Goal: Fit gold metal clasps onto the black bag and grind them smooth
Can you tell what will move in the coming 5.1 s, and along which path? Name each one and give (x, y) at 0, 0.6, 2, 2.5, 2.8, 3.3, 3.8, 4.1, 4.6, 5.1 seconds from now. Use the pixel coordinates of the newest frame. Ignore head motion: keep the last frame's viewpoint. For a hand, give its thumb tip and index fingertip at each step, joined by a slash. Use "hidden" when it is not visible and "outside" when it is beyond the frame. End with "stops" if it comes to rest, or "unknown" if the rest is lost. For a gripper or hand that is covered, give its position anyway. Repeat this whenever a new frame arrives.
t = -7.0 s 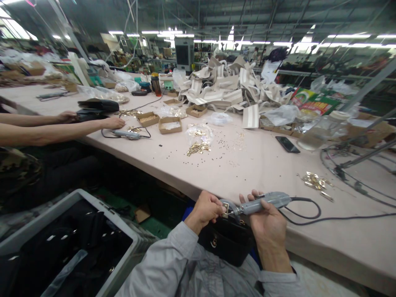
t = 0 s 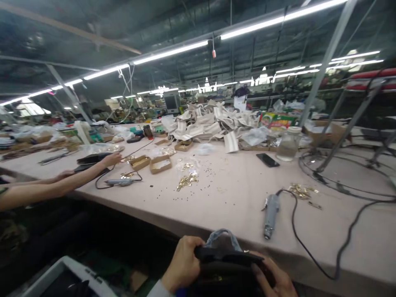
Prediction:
black handbag: (224, 272) (231, 265) hidden hidden hidden (208, 248) (208, 250) (212, 251) (217, 255) (219, 258)
gold metal clasp: hidden hidden hidden hidden (281, 214) (213, 259) (210, 272) (213, 266) (216, 278) (218, 287)
left hand: (196, 255)/(205, 247) (228, 257)/(226, 251) unknown
right hand: (258, 268)/(252, 255) (263, 264)/(252, 250) (284, 239)/(276, 233) (309, 195)/(315, 201) (279, 221)/(282, 213) (213, 250)/(214, 250) (209, 258)/(210, 262) (214, 268)/(217, 262) (215, 280)/outside (216, 284)/outside

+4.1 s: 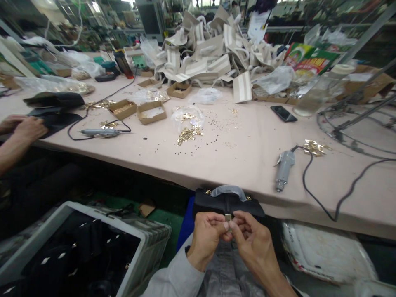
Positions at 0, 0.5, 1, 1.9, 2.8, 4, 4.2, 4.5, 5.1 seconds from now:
gold metal clasp: (228, 219) (231, 227) (232, 233) (230, 230) (227, 234) stops
right hand: (231, 221)/(231, 214) (231, 230)/(233, 243) (231, 232)/(232, 246) (228, 232)/(230, 243) (226, 232)/(228, 245) (225, 236)/(228, 247) (226, 233)/(229, 245) (225, 233)/(228, 246) (227, 234)/(224, 244)

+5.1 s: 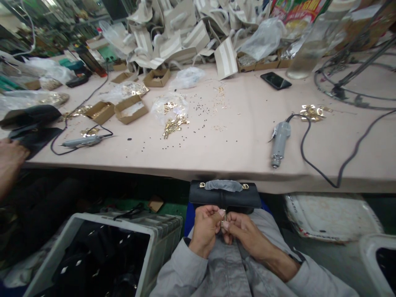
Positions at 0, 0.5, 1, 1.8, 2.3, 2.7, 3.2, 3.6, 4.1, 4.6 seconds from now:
black handbag: (225, 196) (224, 196) (225, 197) (225, 197) (225, 197) (224, 203) (231, 216) (230, 214) (227, 210) (221, 206)
gold metal clasp: (223, 220) (224, 218) (224, 220) (225, 218) (226, 221) (226, 213) (227, 197) (223, 193) (221, 189) (216, 174)
left hand: (229, 209)/(222, 216) (228, 210)/(222, 216) (228, 213)/(222, 217) (229, 211)/(222, 215) (229, 212)/(221, 218) (225, 205)/(226, 219) (226, 199)/(225, 198) (225, 196)/(219, 194) (219, 198)/(224, 193) (218, 183)/(218, 179)
right hand: (222, 223)/(222, 231) (224, 225)/(229, 223) (224, 226)/(227, 227) (225, 221)/(232, 233) (227, 228)/(228, 227) (233, 209)/(228, 216) (226, 189)/(230, 196) (223, 188)/(222, 189) (222, 183)/(221, 186) (216, 171)/(216, 176)

